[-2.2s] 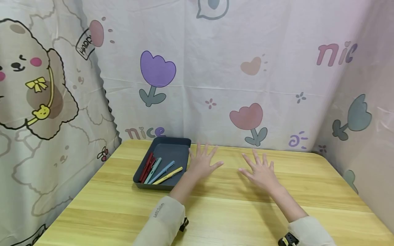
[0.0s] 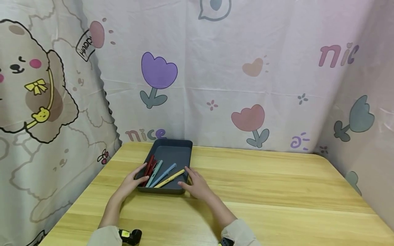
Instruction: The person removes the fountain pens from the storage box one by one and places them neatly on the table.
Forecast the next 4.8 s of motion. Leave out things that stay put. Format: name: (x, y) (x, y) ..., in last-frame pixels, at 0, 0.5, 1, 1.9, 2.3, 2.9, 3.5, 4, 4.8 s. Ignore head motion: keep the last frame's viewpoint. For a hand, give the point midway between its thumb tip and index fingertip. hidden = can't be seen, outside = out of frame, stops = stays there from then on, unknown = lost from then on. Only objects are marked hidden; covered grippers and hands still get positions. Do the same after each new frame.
dark gray storage tray: (166, 165) (169, 167) (171, 168) (177, 169) (180, 171) (185, 172) (188, 174) (192, 174) (196, 174)
yellow fountain pen: (171, 178) (173, 179) (175, 181) (181, 183) (184, 185) (190, 187) (193, 188) (197, 188) (201, 188)
blue fountain pen: (164, 175) (166, 176) (169, 177) (174, 179) (177, 181) (183, 183) (186, 184) (190, 184) (194, 184)

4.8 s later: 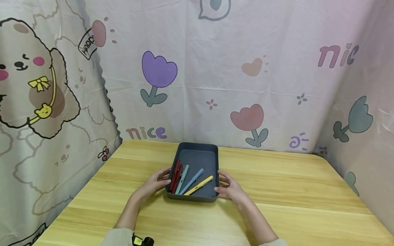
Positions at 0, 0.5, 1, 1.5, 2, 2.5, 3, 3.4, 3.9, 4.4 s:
right hand: (213, 181) (213, 181) (213, 181) (213, 181) (214, 180) (209, 174) (196, 179) (190, 176) (193, 175) (192, 181)

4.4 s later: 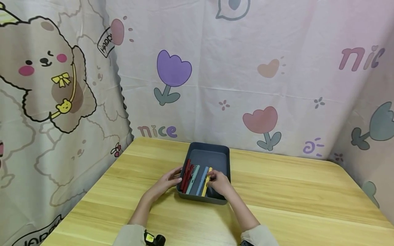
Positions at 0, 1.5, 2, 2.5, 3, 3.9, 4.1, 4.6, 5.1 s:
yellow fountain pen: (207, 182) (205, 181) (204, 180) (203, 179) (204, 179) (216, 171) (221, 171) (231, 171) (238, 172)
right hand: (203, 182) (197, 182) (198, 181) (198, 179) (198, 179) (210, 171) (215, 170) (226, 170) (233, 172)

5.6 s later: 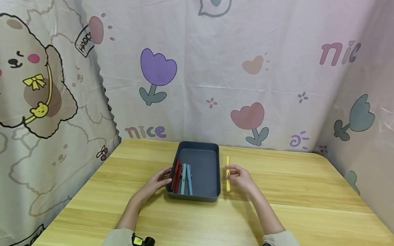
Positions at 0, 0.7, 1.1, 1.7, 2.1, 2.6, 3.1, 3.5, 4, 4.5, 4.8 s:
yellow fountain pen: (228, 174) (227, 178) (226, 180) stops
right hand: (223, 174) (222, 179) (221, 180) (221, 181) (221, 182) (220, 182) (220, 183) stops

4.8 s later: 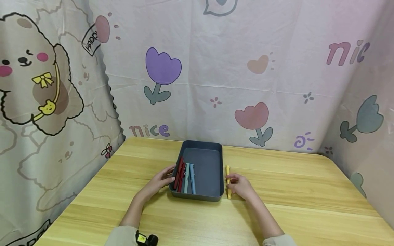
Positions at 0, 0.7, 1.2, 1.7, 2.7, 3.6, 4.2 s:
right hand: (223, 185) (226, 180) (213, 176) (196, 176) (184, 184) stops

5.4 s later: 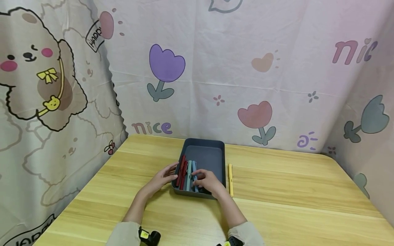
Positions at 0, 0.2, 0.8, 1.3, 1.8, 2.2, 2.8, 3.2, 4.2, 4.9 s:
blue fountain pen: (195, 176) (195, 176) (196, 174) (197, 171) (202, 169) (210, 169) (221, 171) (229, 171) (238, 174) (240, 176)
right hand: (188, 180) (188, 180) (188, 178) (189, 175) (195, 173) (202, 173) (214, 174) (223, 174) (232, 178) (234, 181)

